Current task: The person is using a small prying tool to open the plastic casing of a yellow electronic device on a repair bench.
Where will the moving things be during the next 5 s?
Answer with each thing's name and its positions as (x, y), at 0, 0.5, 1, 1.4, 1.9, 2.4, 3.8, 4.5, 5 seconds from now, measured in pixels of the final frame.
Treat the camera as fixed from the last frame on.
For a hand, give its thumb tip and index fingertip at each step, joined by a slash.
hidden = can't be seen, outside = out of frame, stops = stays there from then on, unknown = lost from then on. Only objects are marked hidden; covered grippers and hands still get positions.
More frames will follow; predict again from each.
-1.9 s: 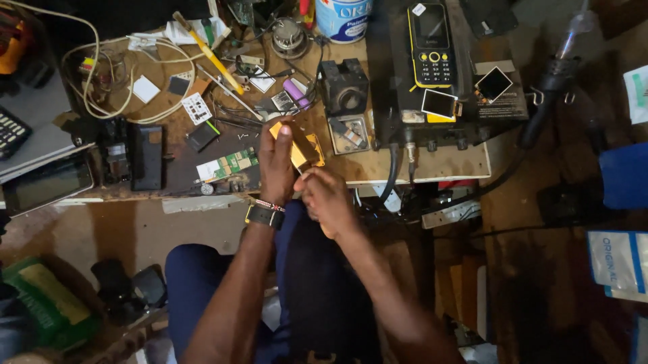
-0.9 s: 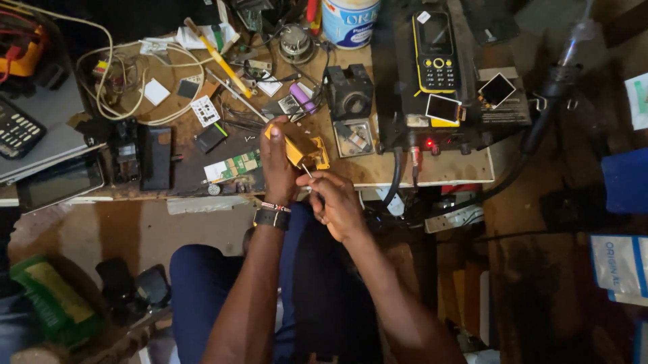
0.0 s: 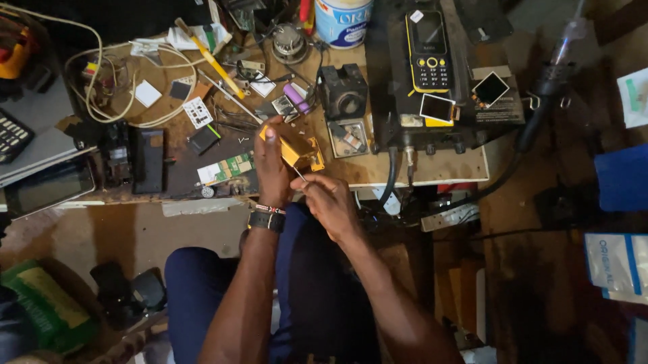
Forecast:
left hand: (263, 130)/(274, 117) (270, 129)/(278, 117) (275, 129)/(280, 118) (287, 128)/(290, 119) (287, 129)/(289, 118) (272, 132)/(277, 119) (267, 132)/(269, 120) (274, 130)/(277, 120) (283, 130)/(284, 119)
right hand: (303, 183)/(294, 182) (303, 184)/(293, 179) (314, 183)/(301, 183) (311, 183)/(300, 171) (312, 180)/(303, 187) (313, 177)/(300, 184) (306, 177)/(304, 171) (310, 181)/(303, 174) (312, 180)/(310, 179)

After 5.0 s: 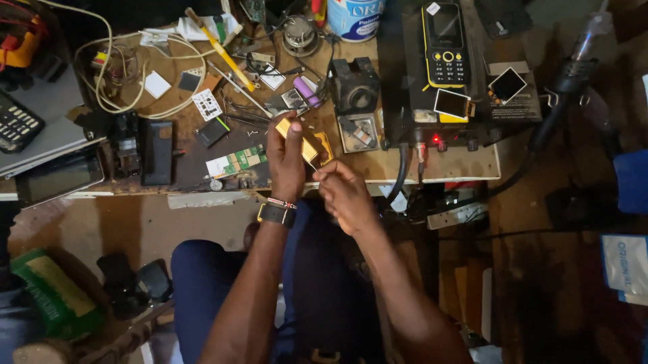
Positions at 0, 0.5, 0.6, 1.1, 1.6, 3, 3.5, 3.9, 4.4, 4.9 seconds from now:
right hand: (321, 175)/(319, 175) (321, 176)/(313, 180) (320, 176)/(316, 179) (315, 174)/(310, 163) (322, 176)/(313, 177) (321, 177)/(313, 176) (317, 172)/(314, 174) (322, 177)/(313, 177) (328, 170)/(312, 181) (318, 175)/(313, 173)

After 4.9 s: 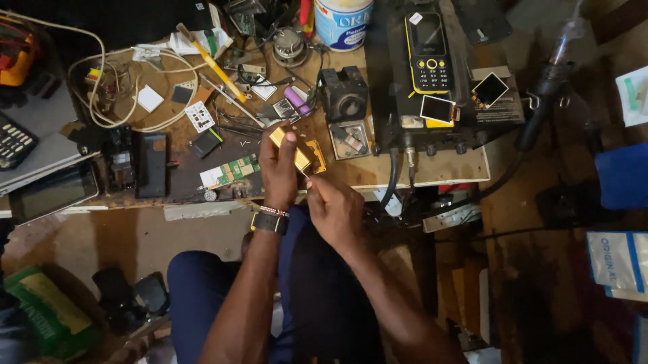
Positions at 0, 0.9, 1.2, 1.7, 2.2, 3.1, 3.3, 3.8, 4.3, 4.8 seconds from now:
left hand: (283, 135)/(281, 123) (287, 135)/(285, 123) (285, 133)/(285, 122) (289, 133)/(288, 121) (284, 135)/(284, 121) (287, 135)/(283, 121) (289, 134)/(283, 121) (263, 133)/(265, 122) (281, 131)/(279, 121) (282, 131)/(280, 120)
right hand: (308, 182)/(303, 180) (312, 184)/(307, 184) (307, 180)/(306, 183) (316, 185)/(309, 177) (320, 182)/(314, 177) (310, 185)/(304, 189) (312, 183)/(314, 197) (313, 183)/(316, 180) (308, 183)/(305, 180) (309, 181)/(305, 184)

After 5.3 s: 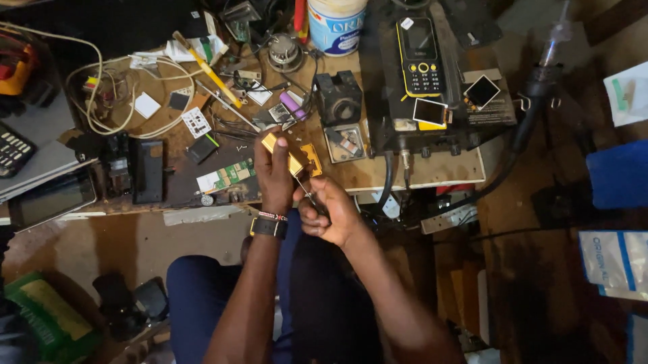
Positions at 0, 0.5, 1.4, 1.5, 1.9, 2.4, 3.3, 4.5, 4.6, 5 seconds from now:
small black-handled screwdriver: (310, 198) (310, 195) (310, 192) (313, 198) (306, 194) (308, 196) (310, 196) (315, 185) (316, 185) (322, 176)
right hand: (312, 179)/(296, 193) (305, 190)/(299, 194) (306, 191)/(305, 182) (314, 191)/(304, 179) (305, 186)/(298, 189) (296, 190)/(298, 185) (308, 178)/(298, 189) (303, 176)/(304, 176) (302, 177)/(306, 177) (308, 172)/(309, 171)

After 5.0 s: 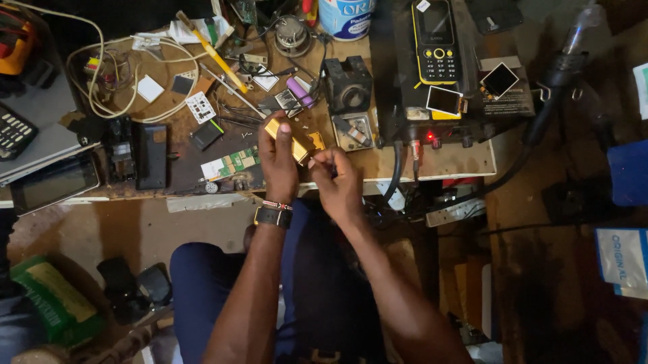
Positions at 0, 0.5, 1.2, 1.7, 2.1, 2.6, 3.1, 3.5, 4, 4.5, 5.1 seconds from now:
small black-handled screwdriver: (329, 167) (338, 145) (327, 167) (326, 170) (323, 169) (320, 172) (320, 175) (318, 177) stops
left hand: (279, 125)/(277, 112) (262, 127)/(263, 114) (249, 127)/(270, 114) (249, 126)/(273, 114) (250, 127)/(273, 115) (249, 125)/(274, 115) (258, 123)/(281, 116) (257, 124)/(279, 117) (260, 121)/(282, 115) (258, 125)/(279, 117) (264, 130)/(279, 120)
right hand: (314, 162)/(316, 162) (328, 151)/(326, 150) (325, 167)/(319, 165) (326, 170)/(321, 164) (325, 169)/(320, 165) (318, 170)/(318, 165) (319, 174)/(315, 166) (307, 168)/(311, 166) (311, 175)/(304, 165) (314, 168)/(305, 172) (316, 172)/(310, 174)

